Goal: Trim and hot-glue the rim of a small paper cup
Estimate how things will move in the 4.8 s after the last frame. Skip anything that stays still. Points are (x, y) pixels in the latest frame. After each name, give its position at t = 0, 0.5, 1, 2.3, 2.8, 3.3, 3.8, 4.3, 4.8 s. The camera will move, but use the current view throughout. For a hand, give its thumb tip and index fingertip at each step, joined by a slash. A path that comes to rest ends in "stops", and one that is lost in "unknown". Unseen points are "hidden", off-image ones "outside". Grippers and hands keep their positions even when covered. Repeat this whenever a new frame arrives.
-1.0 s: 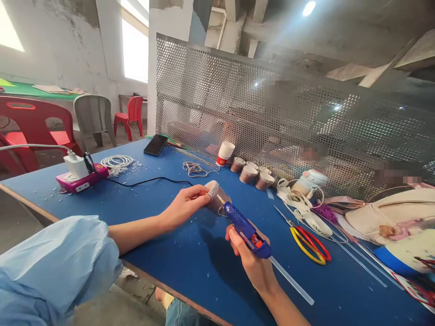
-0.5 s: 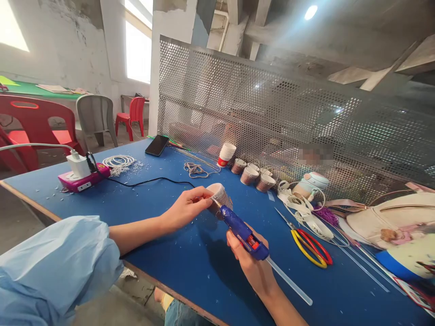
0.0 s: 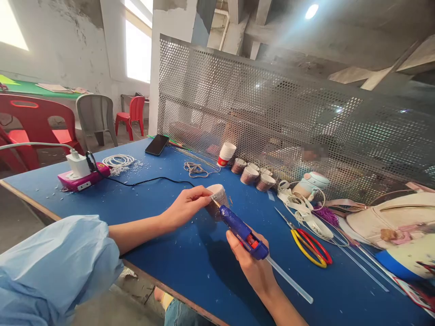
twine-wrapped paper cup: (217, 201) (217, 202) (215, 202) (219, 214) (218, 215) (220, 218) (222, 210) (223, 215) (220, 214)
blue hot glue gun: (243, 232) (242, 231) (238, 235) (242, 221) (238, 219) (248, 221) (220, 228) (259, 216) (263, 218)
left hand: (213, 198)/(215, 204) (212, 200)/(215, 205) (212, 200)/(212, 206) (212, 223)/(213, 225) (214, 228)/(216, 226) (213, 212)/(219, 215) (222, 213)/(219, 216) (216, 209)/(220, 210) (220, 203)/(215, 212)
right hand: (228, 230)/(237, 248) (228, 230)/(235, 249) (226, 233)/(237, 251) (224, 222)/(228, 223) (222, 224)/(228, 224) (233, 221)/(233, 213) (216, 230)/(220, 205) (243, 212)/(236, 210) (245, 215)/(238, 212)

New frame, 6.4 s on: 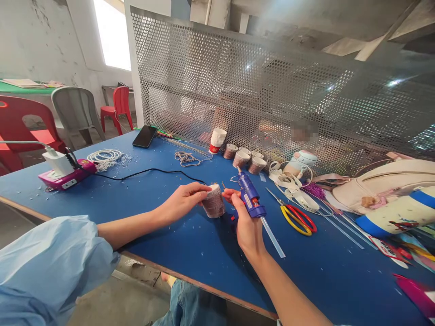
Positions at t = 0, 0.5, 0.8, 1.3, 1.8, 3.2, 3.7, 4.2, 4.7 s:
twine-wrapped paper cup: (213, 201) (211, 202) (212, 198) (214, 202) (211, 203) (204, 183) (205, 180) (194, 195) (195, 196)
blue hot glue gun: (250, 195) (234, 205) (254, 197) (250, 196) (245, 196) (236, 206) (236, 208) (239, 204) (241, 200)
left hand: (208, 193)/(213, 194) (201, 198)/(210, 196) (210, 194)/(207, 197) (212, 198)/(200, 205) (203, 199)/(203, 199) (196, 168)/(195, 182) (199, 171)/(198, 181) (204, 188)/(203, 192) (197, 169)/(203, 183)
right hand: (234, 194)/(229, 192) (219, 206)/(219, 201) (237, 196)/(232, 195) (235, 193)/(230, 195) (231, 194)/(223, 197) (223, 205)/(219, 211) (221, 207)/(218, 217) (226, 202)/(220, 213) (228, 199)/(222, 210)

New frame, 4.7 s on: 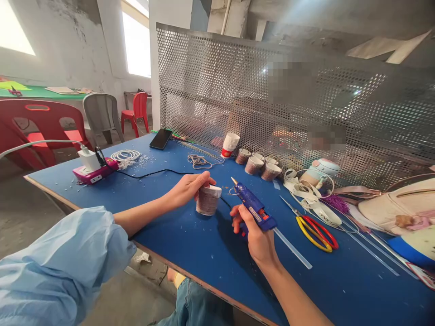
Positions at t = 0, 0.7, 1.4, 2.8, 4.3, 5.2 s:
twine-wrapped paper cup: (208, 199) (214, 192) (213, 191) (216, 189) (215, 187) (211, 198)
blue hot glue gun: (254, 206) (255, 208) (240, 214) (241, 213) (245, 215) (261, 206)
left hand: (211, 172)/(215, 187) (217, 178)/(206, 191) (212, 171)/(209, 189) (213, 186)/(212, 191) (211, 187)/(206, 190) (209, 196)/(203, 199)
right hand: (241, 205)/(234, 216) (241, 205)/(234, 215) (228, 213)/(229, 229) (227, 212)/(233, 228) (229, 215)/(240, 236) (244, 202)/(245, 222)

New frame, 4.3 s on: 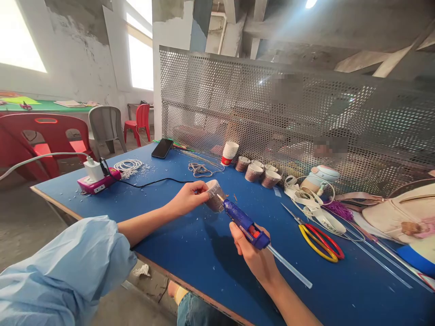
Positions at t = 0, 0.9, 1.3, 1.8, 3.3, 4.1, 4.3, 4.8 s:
twine-wrapped paper cup: (215, 196) (211, 206) (212, 203) (208, 204) (210, 204) (216, 187) stops
blue hot glue gun: (245, 224) (260, 214) (268, 200) (261, 208) (268, 209) stops
red and yellow scissors: (313, 236) (313, 236) (313, 236) (313, 236) hidden (236, 222) stops
left hand: (211, 195)/(206, 199) (209, 204)/(204, 208) (224, 225)/(212, 210) (189, 176)/(181, 187) (211, 208)/(208, 211) (206, 187)/(209, 186) stops
right hand: (229, 223)/(241, 246) (243, 210)/(245, 231) (256, 203)/(264, 209) (263, 215)/(263, 206) unknown

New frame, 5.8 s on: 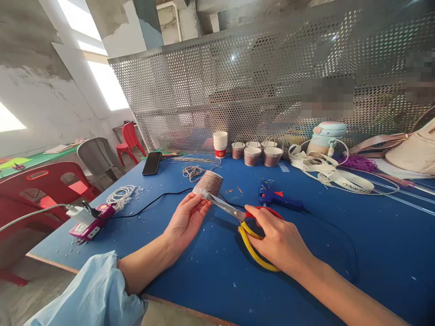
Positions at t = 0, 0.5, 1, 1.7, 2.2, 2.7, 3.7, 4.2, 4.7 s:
twine-wrapped paper cup: (209, 186) (210, 185) (210, 185) (209, 185) (213, 188) (210, 188) (212, 190) (215, 190) (216, 192)
left hand: (201, 195)/(197, 195) (202, 196)/(199, 195) (202, 196)/(200, 196) (203, 195)/(200, 197) (211, 198)/(208, 200) (211, 198)/(209, 200) (212, 200)/(211, 202) stops

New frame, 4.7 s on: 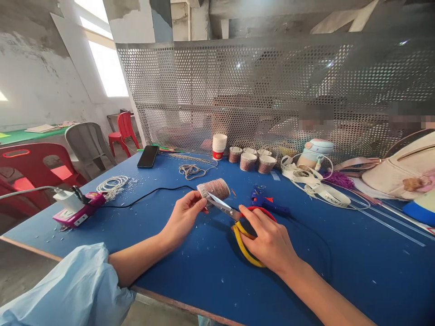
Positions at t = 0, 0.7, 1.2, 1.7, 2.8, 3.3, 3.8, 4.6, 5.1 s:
twine-wrapped paper cup: (213, 191) (212, 195) (209, 188) (201, 191) (209, 205) (215, 203) (214, 201) (216, 205) (214, 206)
red and yellow scissors: (241, 221) (239, 223) (251, 213) hidden (316, 217) stops
left hand: (211, 199)/(211, 200) (211, 199)/(208, 204) (202, 197)/(203, 198) (192, 192)/(199, 191) (198, 201)/(210, 203) (205, 203)/(214, 203) (203, 195)/(211, 193) (202, 206)/(212, 209) (199, 184)/(211, 180)
right hand: (239, 223)/(239, 206) (237, 227)/(236, 211) (247, 215)/(248, 200) unknown

